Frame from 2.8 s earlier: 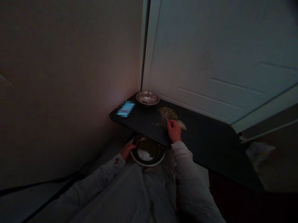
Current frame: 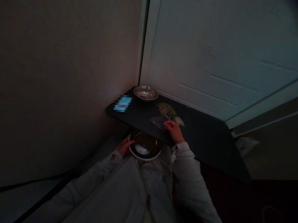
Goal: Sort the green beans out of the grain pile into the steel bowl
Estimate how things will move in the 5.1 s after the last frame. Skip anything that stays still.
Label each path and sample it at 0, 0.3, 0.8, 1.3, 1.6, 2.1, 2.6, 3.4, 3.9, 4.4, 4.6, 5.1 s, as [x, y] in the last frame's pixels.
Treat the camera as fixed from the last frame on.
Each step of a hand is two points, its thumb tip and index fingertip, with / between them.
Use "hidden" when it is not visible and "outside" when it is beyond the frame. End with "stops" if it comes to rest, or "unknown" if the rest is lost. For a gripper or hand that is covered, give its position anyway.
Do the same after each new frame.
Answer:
clear plastic semicircular scraper: [158, 122] [158, 121] [157, 123] [157, 123] [159, 124] [160, 125] [153, 123] [147, 127] stops
right hand: [164, 125]/[163, 126] [163, 124]/[163, 125] [163, 124]/[163, 126] [164, 124]/[164, 126] [165, 124]/[165, 126] [166, 124]/[166, 126] [158, 123]/[158, 125] [154, 127]/[154, 128] [153, 128]/[153, 129] [153, 129]/[154, 130] [153, 129]/[154, 130] [155, 128]/[156, 129]

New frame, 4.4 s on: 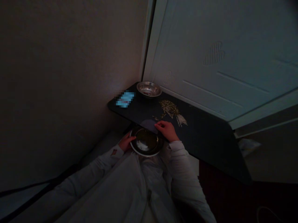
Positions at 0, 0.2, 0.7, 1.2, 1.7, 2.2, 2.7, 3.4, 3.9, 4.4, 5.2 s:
clear plastic semicircular scraper: [149, 125] [149, 125] [151, 125] [167, 116] [163, 116] [169, 120] [164, 122] [157, 118] [156, 120] [152, 122] [156, 118]
right hand: [155, 125]/[156, 127] [155, 125]/[156, 127] [158, 125]/[159, 126] [172, 118]/[172, 117] [170, 119]/[169, 118] [174, 121]/[173, 121] [172, 123]/[171, 123] [163, 119]/[163, 119] [161, 121]/[161, 120] [159, 123]/[158, 122] [163, 120]/[162, 120]

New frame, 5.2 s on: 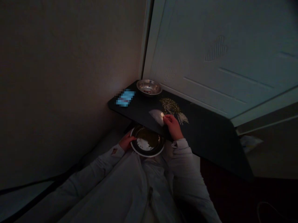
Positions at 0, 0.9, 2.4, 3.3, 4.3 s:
clear plastic semicircular scraper: [157, 116] [167, 116] [166, 119] [165, 121] [162, 120]
right hand: [165, 118]/[164, 118] [173, 119]/[171, 120] [174, 119]/[172, 120] [173, 120]/[172, 121] [169, 121]/[169, 122]

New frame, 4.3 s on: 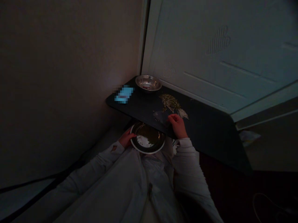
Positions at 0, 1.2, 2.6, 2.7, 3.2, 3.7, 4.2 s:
clear plastic semicircular scraper: [162, 117] [165, 116] [167, 113] [167, 112] [166, 111] stops
right hand: [169, 117]/[168, 119] [172, 118]/[171, 120] [171, 115]/[170, 114] [171, 115]/[170, 113] [171, 110]/[170, 108] stops

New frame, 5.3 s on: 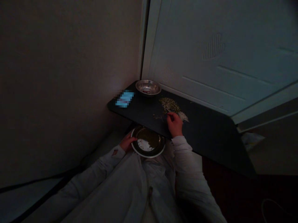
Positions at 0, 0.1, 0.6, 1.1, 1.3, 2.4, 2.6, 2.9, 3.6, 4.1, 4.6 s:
clear plastic semicircular scraper: [164, 114] [164, 114] [164, 115] [162, 116] [159, 117] [151, 125] [151, 125] [157, 120] [167, 116] [167, 116] [163, 115]
right hand: [169, 117]/[167, 114] [169, 117]/[168, 114] [170, 116]/[168, 114] [167, 117]/[166, 116] [165, 118]/[164, 117] [158, 124]/[158, 124] [159, 124]/[158, 125] [163, 120]/[163, 121] [173, 115]/[172, 116] [172, 116]/[171, 117] [168, 116]/[167, 116]

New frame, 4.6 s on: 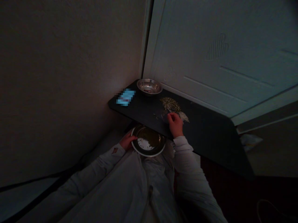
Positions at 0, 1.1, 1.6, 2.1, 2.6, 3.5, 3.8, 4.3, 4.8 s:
clear plastic semicircular scraper: [163, 115] [156, 117] [152, 118] [164, 116] [167, 116] [163, 120] [165, 119] [156, 124] [155, 125]
right hand: [169, 115]/[168, 116] [161, 119]/[161, 116] [159, 118]/[157, 116] [172, 116]/[170, 115] [173, 117]/[172, 117] [171, 119]/[170, 119] [172, 118]/[171, 119] [163, 124]/[162, 124] [163, 124]/[162, 124]

